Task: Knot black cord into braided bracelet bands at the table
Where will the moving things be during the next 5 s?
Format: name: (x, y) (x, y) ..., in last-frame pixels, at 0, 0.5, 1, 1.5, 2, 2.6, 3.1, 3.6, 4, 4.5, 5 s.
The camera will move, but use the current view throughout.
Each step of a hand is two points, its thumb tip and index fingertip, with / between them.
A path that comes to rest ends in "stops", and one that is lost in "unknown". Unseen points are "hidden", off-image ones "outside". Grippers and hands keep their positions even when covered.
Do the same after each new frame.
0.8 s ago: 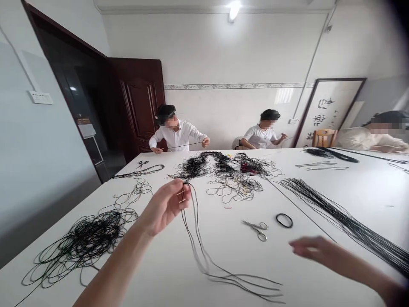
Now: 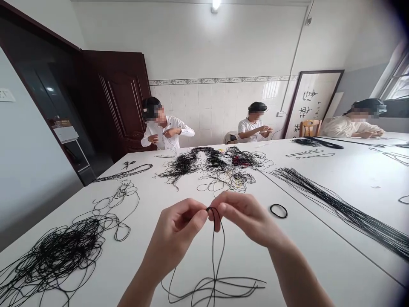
partly braided black cord: (211, 210) (208, 224) (206, 226) (201, 217) (194, 212) (212, 221) (214, 223) (203, 214) (207, 217) (210, 220) (210, 216)
left hand: (206, 210)/(209, 225) (203, 225)/(207, 236) (204, 227)/(207, 235) (199, 215)/(198, 226) (187, 215)/(185, 223) (210, 223)/(212, 226) (212, 224)/(210, 234) (200, 215)/(198, 226) (203, 214)/(201, 225) (206, 218)/(206, 226) (206, 217)/(210, 225)
right hand: (216, 207)/(212, 220) (206, 217)/(205, 225) (216, 212)/(211, 216) (214, 254)/(204, 245) (216, 214)/(210, 214) (229, 220)/(218, 224) (226, 221)/(216, 226) (249, 174)/(247, 175) (217, 226)/(214, 230) (216, 214)/(207, 221) (212, 214)/(213, 224)

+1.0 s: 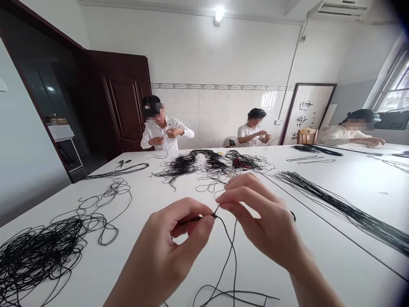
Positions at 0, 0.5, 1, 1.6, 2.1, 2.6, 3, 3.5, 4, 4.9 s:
partly braided black cord: (213, 217) (206, 206) (198, 199) (220, 212) (222, 215) (206, 206) (213, 206) (219, 210) (217, 205) (215, 198)
left hand: (211, 217)/(214, 229) (205, 202)/(201, 218) (189, 200)/(185, 211) (218, 215)/(219, 220) (220, 217)/(216, 231) (206, 203)/(202, 217) (209, 202)/(206, 217) (214, 206)/(213, 217) (213, 206)/(218, 215) (210, 199)/(212, 211)
right hand: (225, 200)/(219, 205) (226, 252)/(211, 241) (224, 203)/(217, 204) (243, 210)/(229, 214) (237, 212)/(225, 217) (259, 165)/(256, 167) (228, 218)/(224, 222) (226, 202)/(214, 211) (221, 203)/(220, 217) (227, 201)/(225, 207)

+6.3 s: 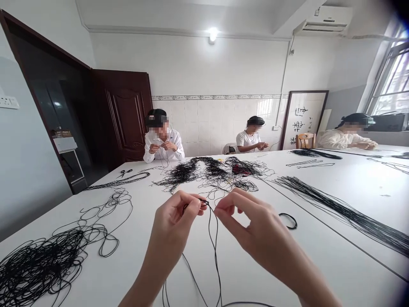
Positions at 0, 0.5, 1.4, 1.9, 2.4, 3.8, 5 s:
partly braided black cord: (207, 204) (211, 211) (202, 197) (197, 199) (213, 210) (226, 226) (206, 206)
left hand: (198, 197)/(201, 210) (206, 204)/(207, 217) (199, 195)/(199, 203) (198, 194)/(198, 201) (210, 206)/(208, 218) (226, 227)/(222, 237) (204, 200)/(204, 217)
right hand: (218, 209)/(219, 217) (222, 201)/(223, 206) (220, 209)/(216, 210) (210, 219)/(202, 220) (223, 197)/(222, 207) (250, 181)/(245, 189) (213, 222)/(219, 231)

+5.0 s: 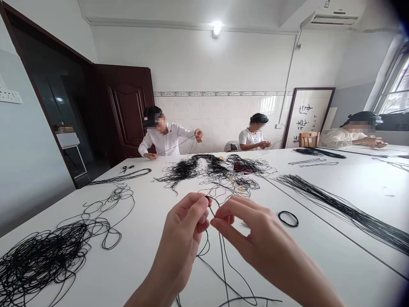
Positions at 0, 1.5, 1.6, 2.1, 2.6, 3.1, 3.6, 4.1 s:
partly braided black cord: (209, 201) (217, 205) (217, 207) (215, 209) (220, 212) (217, 214) (215, 214) (213, 207)
left hand: (207, 195)/(207, 212) (215, 199)/(209, 219) (217, 201)/(210, 221) (207, 201)/(213, 209) (218, 209)/(221, 215) (217, 218)/(213, 228) (216, 214)/(208, 229) (211, 208)/(210, 220)
right hand: (215, 217)/(222, 227) (227, 201)/(226, 209) (230, 198)/(231, 208) (224, 209)/(215, 203) (228, 212)/(227, 219) (227, 217)/(225, 220) (230, 216)/(224, 217) (220, 221)/(216, 227)

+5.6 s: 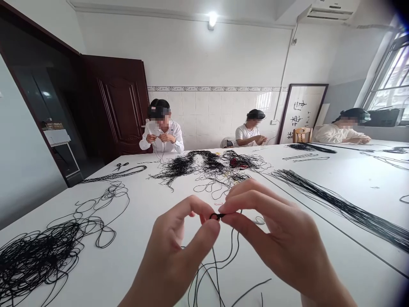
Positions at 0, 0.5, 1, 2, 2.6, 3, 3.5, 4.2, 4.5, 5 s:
partly braided black cord: (218, 217) (215, 215) (210, 202) (209, 203) (217, 217) (218, 213) (216, 215) (215, 215) (212, 208) (213, 209)
left hand: (215, 217)/(213, 225) (212, 212)/(209, 232) (203, 202)/(203, 212) (201, 203)/(203, 211) (212, 213)/(219, 227) (200, 219)/(212, 217) (212, 206)/(215, 226) (209, 213)/(210, 228) (206, 208)/(204, 222) (207, 209)/(205, 225)
right hand: (227, 214)/(224, 218) (224, 213)/(221, 217) (215, 226)/(220, 233) (217, 230)/(224, 246) (226, 216)/(224, 221) (225, 213)/(222, 217) (228, 208)/(224, 215) (225, 211)/(222, 218) (228, 217)/(226, 208) (216, 224)/(224, 253)

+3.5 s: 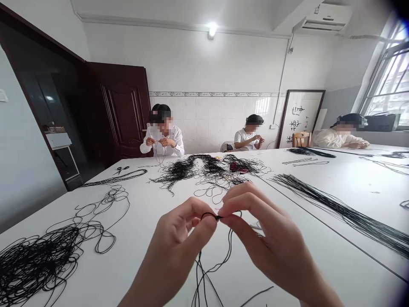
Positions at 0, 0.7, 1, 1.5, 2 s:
partly braided black cord: (217, 218) (217, 219) (214, 212) (215, 213) (211, 207)
left hand: (214, 210)/(217, 229) (211, 217)/(211, 231) (208, 211)/(206, 226) (208, 213)/(207, 229) (204, 211)/(200, 224)
right hand: (229, 212)/(225, 218) (226, 215)/(223, 221) (229, 221)/(227, 212) (217, 228)/(225, 256) (219, 239)/(232, 257)

